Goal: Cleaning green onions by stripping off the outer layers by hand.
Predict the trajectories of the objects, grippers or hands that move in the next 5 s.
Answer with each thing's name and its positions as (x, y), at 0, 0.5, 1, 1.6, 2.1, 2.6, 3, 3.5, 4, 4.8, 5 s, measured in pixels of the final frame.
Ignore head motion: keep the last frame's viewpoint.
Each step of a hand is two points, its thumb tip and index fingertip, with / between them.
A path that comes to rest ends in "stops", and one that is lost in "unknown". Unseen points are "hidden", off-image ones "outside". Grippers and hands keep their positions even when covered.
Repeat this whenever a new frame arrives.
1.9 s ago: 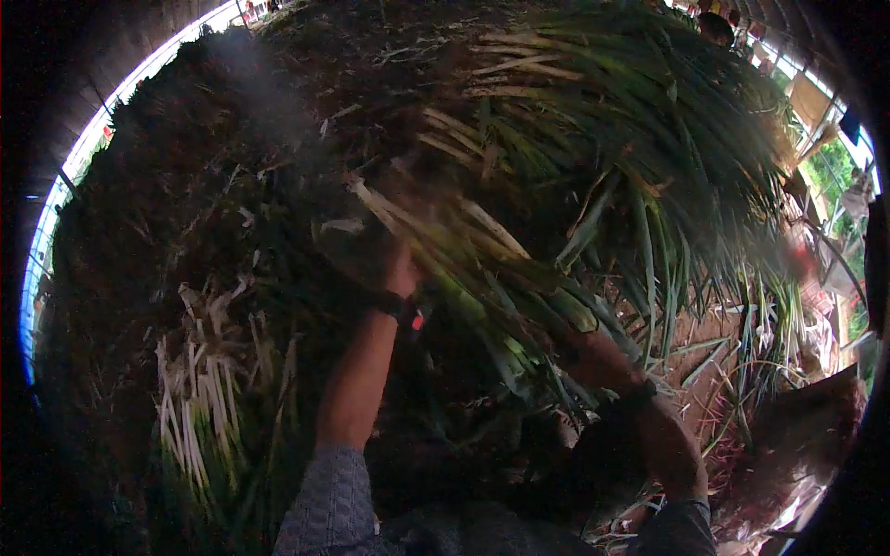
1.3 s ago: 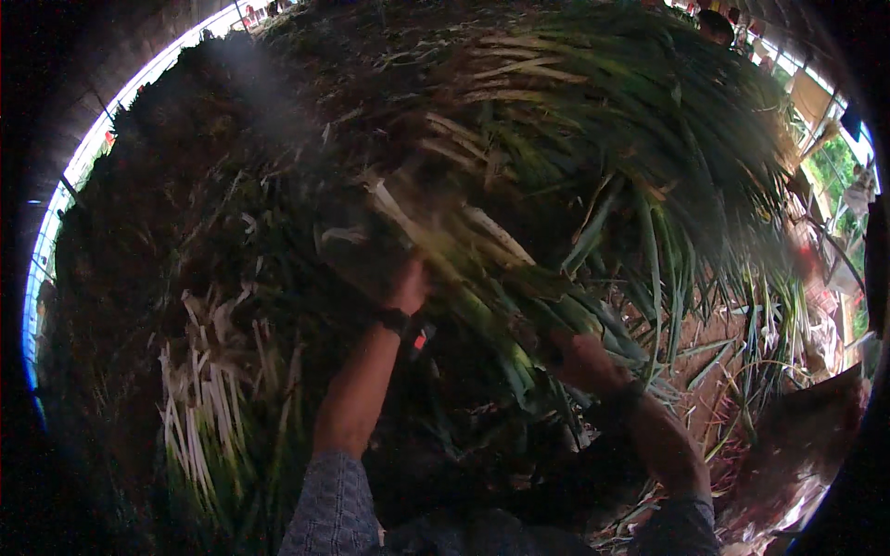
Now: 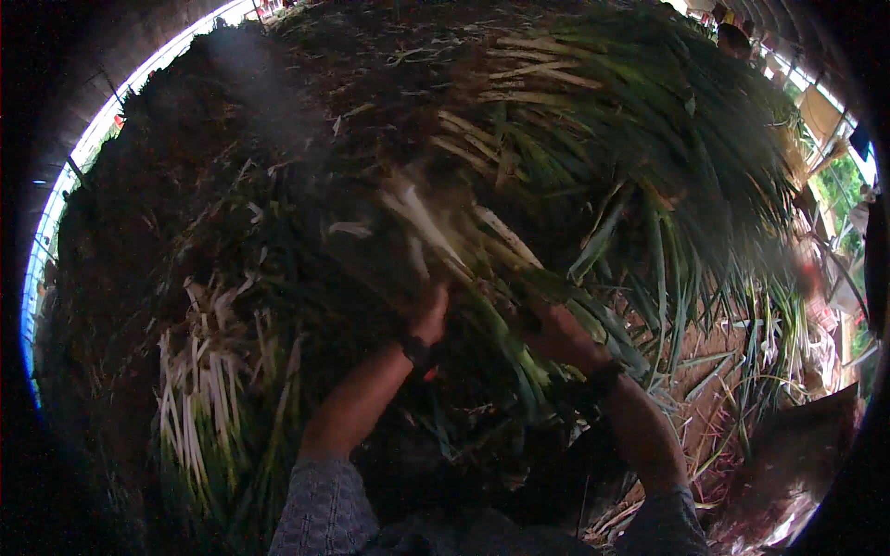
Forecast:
bunch of green onions: (476, 292) (463, 295) (467, 301) (475, 305) (476, 305) (471, 316) (471, 322) (466, 320) (466, 317) (476, 313) (482, 314)
dark air blow gun: hidden hidden hidden hidden (584, 345) (602, 381) (607, 391) (592, 372) (591, 378) (578, 363) (589, 366)
left hand: (448, 283)/(447, 273) (426, 266)/(430, 261) (444, 278)/(439, 274) (464, 284)/(467, 264) (444, 288)/(463, 255) (434, 281)/(429, 253) (423, 292)/(414, 255) (410, 296)/(417, 256) (424, 263)/(426, 261) (443, 284)/(441, 268) (450, 274)/(450, 259)
right hand: (517, 322)/(517, 280) (551, 361)/(544, 329) (561, 351)/(565, 334) (567, 363)/(565, 343) (585, 357)/(584, 343) (606, 396)/(608, 377) (605, 407)/(608, 393) (596, 381)/(594, 370) (587, 387)/(590, 377) (573, 369)/(571, 346) (580, 382)/(581, 359)

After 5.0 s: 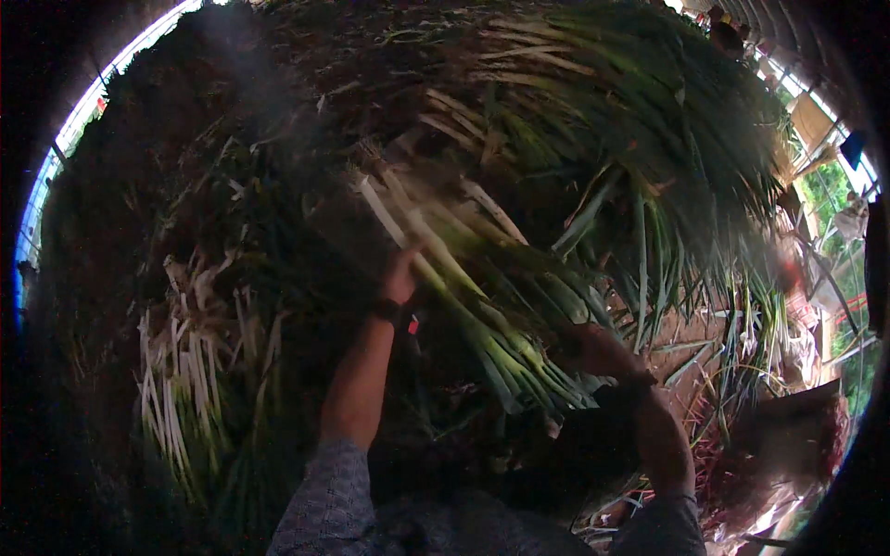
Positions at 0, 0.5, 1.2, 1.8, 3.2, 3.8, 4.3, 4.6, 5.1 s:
bunch of green onions: (453, 289) (449, 289) (455, 295) (463, 300) (476, 280) (454, 283) (470, 290) (466, 288) (470, 294)
dark air blow gun: (565, 341) (555, 333) (507, 288) (507, 284) (561, 317) (546, 301) (544, 296) (533, 288) (540, 290)
left hand: (421, 249)/(421, 234) (410, 247)/(413, 238) (435, 283)/(429, 250) (436, 276)/(443, 262) (428, 209)/(435, 203) (411, 216)/(424, 209) (426, 212)/(442, 207) (425, 214)/(444, 209) (430, 214)/(460, 217)
right hand: (556, 357)/(556, 334) (552, 345)/(549, 325) (502, 298)/(494, 266) (496, 288)/(497, 264) (561, 336)/(561, 319) (543, 317)/(541, 288) (535, 307)/(536, 278) (525, 299)/(526, 270) (536, 294)/(537, 265)

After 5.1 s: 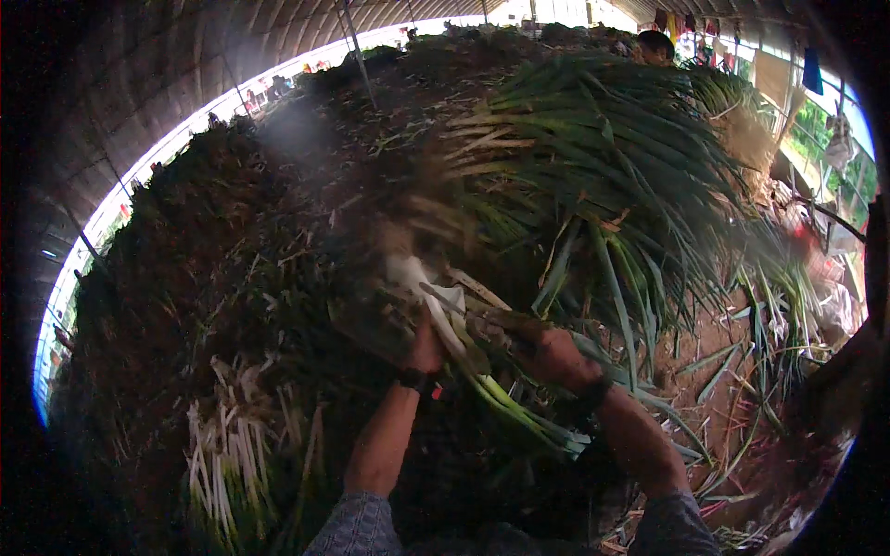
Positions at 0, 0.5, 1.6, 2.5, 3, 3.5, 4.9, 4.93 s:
bunch of green onions: (466, 357) (462, 359) (394, 343) (226, 482) hidden hidden hidden hidden
pair of green onions: hidden hidden hidden hidden (479, 330) (486, 334) (486, 357) (487, 359)
dark air blow gun: (521, 343) (517, 342) (582, 366) (575, 345) (592, 381) (600, 374) (584, 382) (583, 383)
left hand: (423, 300)/(452, 298) (425, 303)/(447, 296) (310, 270)/(321, 271) (210, 382)/(208, 384) (453, 304)/(444, 297) (448, 316)/(443, 301) (455, 323)/(467, 320) (453, 323)/(467, 320)
right hand: (518, 347)/(515, 324) (511, 364)/(509, 326) (579, 383)/(581, 368) (566, 365)/(573, 356) (580, 396)/(583, 383) (592, 386)/(591, 374) (577, 390)/(577, 379) (577, 393)/(576, 382)

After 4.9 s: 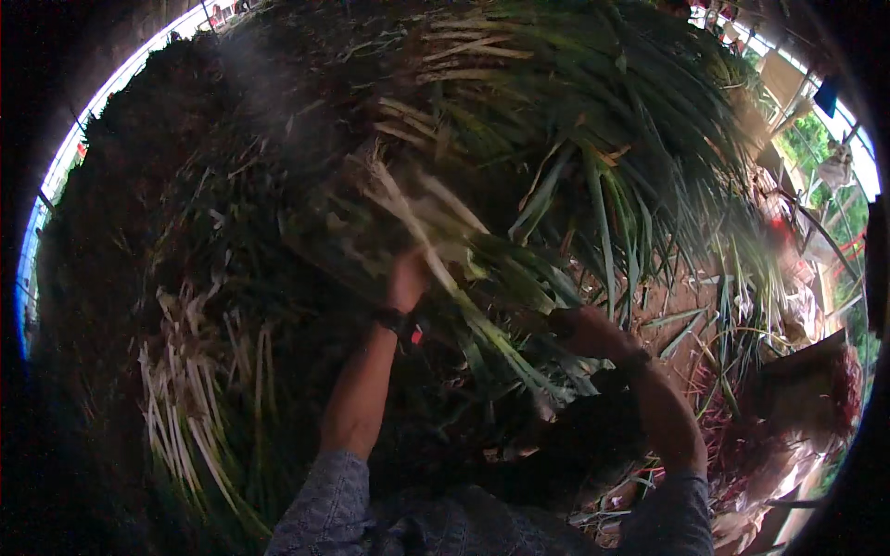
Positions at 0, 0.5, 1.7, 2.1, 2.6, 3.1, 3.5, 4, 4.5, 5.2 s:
pair of green onions: (452, 286) (453, 286) (457, 282) (454, 279) (434, 291) (429, 294) (423, 296) (429, 287) (449, 275) (450, 272)
dark air blow gun: (559, 325) (540, 316) (528, 300) (519, 296) (497, 290) (474, 279) (490, 279) (530, 299) (556, 299) (547, 310)
left hand: (415, 243)/(431, 239) (421, 252)/(442, 250) (446, 272)/(436, 262) (436, 257)/(445, 259) (391, 254)/(427, 267) (396, 262)/(430, 266) (412, 271)/(434, 270) (409, 233)/(422, 232) (422, 227)/(424, 228) (435, 250)/(432, 229)
right hand: (552, 336)/(552, 322) (536, 323)/(537, 308) (520, 309)/(521, 293) (519, 301)/(515, 283) (494, 295)/(492, 277) (473, 288)/(466, 262) (489, 296)/(486, 264) (530, 318)/(535, 299) (546, 320)/(548, 304) (537, 322)/(544, 307)

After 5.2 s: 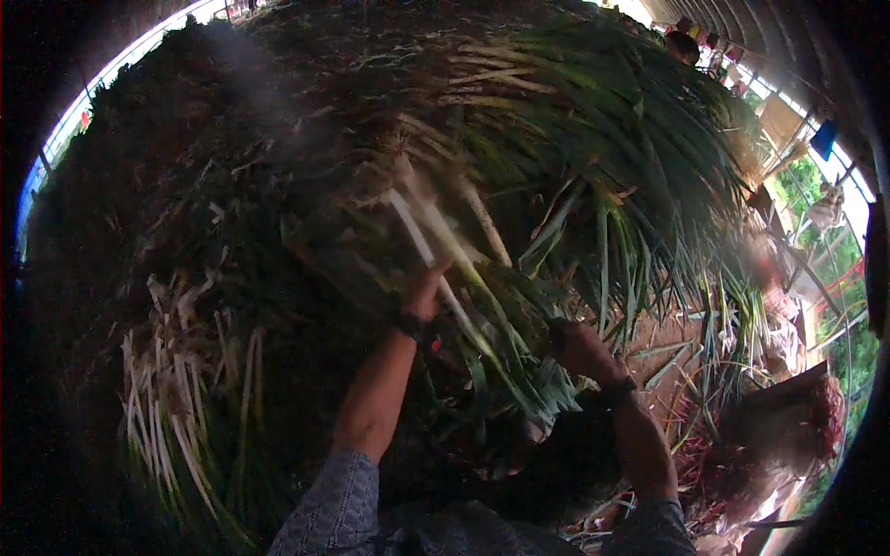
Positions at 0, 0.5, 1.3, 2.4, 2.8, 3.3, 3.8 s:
pair of green onions: (463, 295) (465, 295) (461, 294) (463, 301) (458, 302) (475, 309) (466, 308)
dark air blow gun: (555, 338) (547, 332) (535, 317) (523, 299) (526, 309) (537, 311) (533, 313)
left hand: (453, 273)/(449, 252) (434, 256)/(446, 253) (421, 231)/(434, 225) (434, 258)/(445, 251) (434, 262)/(434, 248) (444, 269)/(457, 263) (440, 265)/(443, 256)
right hand: (546, 348)/(552, 335) (539, 343)/(540, 328) (529, 321)/(531, 305) (517, 306)/(515, 284) (523, 314)/(522, 290) (528, 318)/(527, 302) (531, 317)/(529, 301)

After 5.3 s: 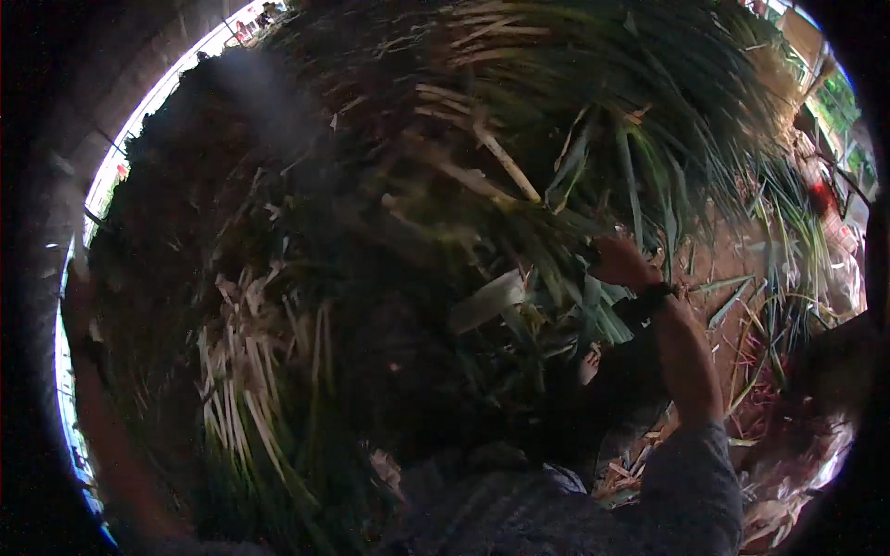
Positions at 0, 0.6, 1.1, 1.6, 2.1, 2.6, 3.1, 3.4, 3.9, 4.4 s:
thick green onion: (503, 203) (506, 208) (513, 209) (488, 243) (491, 243) (499, 245) (520, 241) (505, 237) (513, 237) (500, 231)
dark air blow gun: (588, 254) (594, 275) (616, 269) (598, 289) (588, 291) (591, 292) (606, 286) (589, 281) (590, 276) (587, 269)
left hand: (139, 261)/(136, 264) (493, 200)/(488, 198) (505, 201)/(504, 191) (481, 217)/(467, 216) (463, 211)/(451, 200) (489, 240)/(476, 235) (482, 231)/(481, 217) (467, 218)/(458, 208) (487, 230)/(488, 224) (471, 197)/(469, 193)
right hand: (593, 269)/(592, 251) (597, 285)/(593, 269) (609, 283)/(611, 264) (595, 301)/(597, 288) (589, 302)/(593, 296) (589, 296)/(594, 291) (600, 297)/(606, 288) (589, 291)/(593, 281) (590, 290)/(594, 276) (584, 283)/(588, 268)

